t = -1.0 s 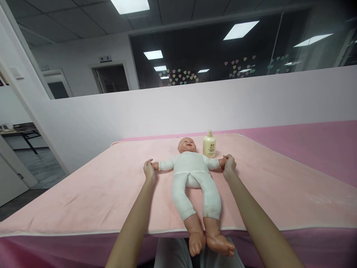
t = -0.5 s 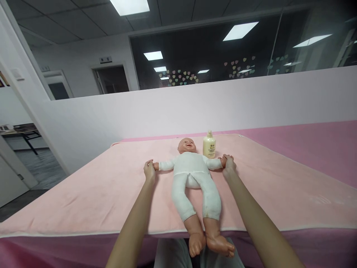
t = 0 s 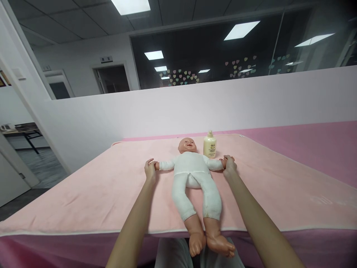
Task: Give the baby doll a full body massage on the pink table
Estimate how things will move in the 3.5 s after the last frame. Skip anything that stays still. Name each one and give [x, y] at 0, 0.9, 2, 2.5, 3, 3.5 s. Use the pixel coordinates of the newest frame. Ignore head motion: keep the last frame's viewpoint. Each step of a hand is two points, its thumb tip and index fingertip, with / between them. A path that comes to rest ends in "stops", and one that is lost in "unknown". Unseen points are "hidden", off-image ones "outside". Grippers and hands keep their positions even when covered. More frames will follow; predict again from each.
left hand: [155, 162]/[154, 159] [154, 161]/[154, 160] [156, 161]/[154, 158] [154, 163]/[151, 160] [178, 166]/[181, 165] [183, 166]/[175, 156]
right hand: [223, 157]/[226, 158] [221, 157]/[226, 160] [222, 155]/[226, 158] [230, 157]/[238, 158] [223, 156]/[223, 153] [213, 174]/[210, 172]

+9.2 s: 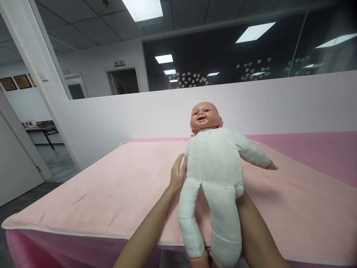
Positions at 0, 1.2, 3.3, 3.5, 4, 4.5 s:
baby doll with white cloth body: [214, 179] [220, 171] [193, 178] [191, 177] [196, 177] [198, 176]

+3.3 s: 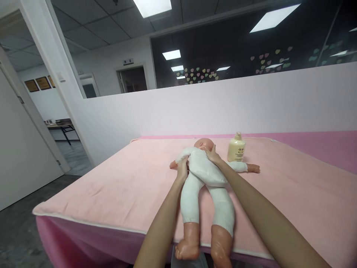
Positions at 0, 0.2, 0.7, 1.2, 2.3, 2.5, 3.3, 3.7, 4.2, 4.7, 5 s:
baby doll with white cloth body: [205, 176] [204, 175] [210, 175] stops
right hand: [206, 147]/[216, 145] [209, 156]/[210, 152] [218, 161]/[221, 158] [222, 160]/[222, 159] [225, 161]/[222, 158] [225, 161]/[222, 158] [224, 161]/[222, 158] [224, 161]/[222, 158] [220, 163]/[218, 164] [215, 177]/[219, 176] [214, 178]/[218, 177]

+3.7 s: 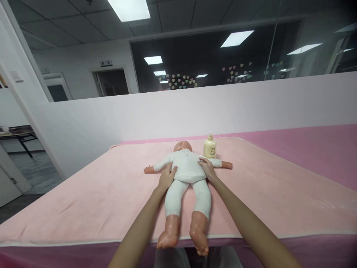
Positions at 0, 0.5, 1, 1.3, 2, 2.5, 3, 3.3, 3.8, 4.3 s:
left hand: [176, 166]/[175, 162] [174, 167]/[174, 163] [173, 166]/[172, 164] [183, 168]/[185, 165] [182, 170]/[186, 168] [185, 166]/[185, 160] [183, 163]/[183, 162] [183, 161]/[184, 160] [181, 159]/[180, 157] [179, 160]/[180, 157]
right hand: [199, 161]/[198, 159] [195, 163]/[194, 165] [190, 177]/[193, 175] [189, 177]/[193, 176] [189, 167]/[186, 163] [192, 166]/[187, 166] [191, 161]/[189, 156] [189, 162]/[186, 159] [191, 160]/[188, 158] [190, 158]/[189, 158]

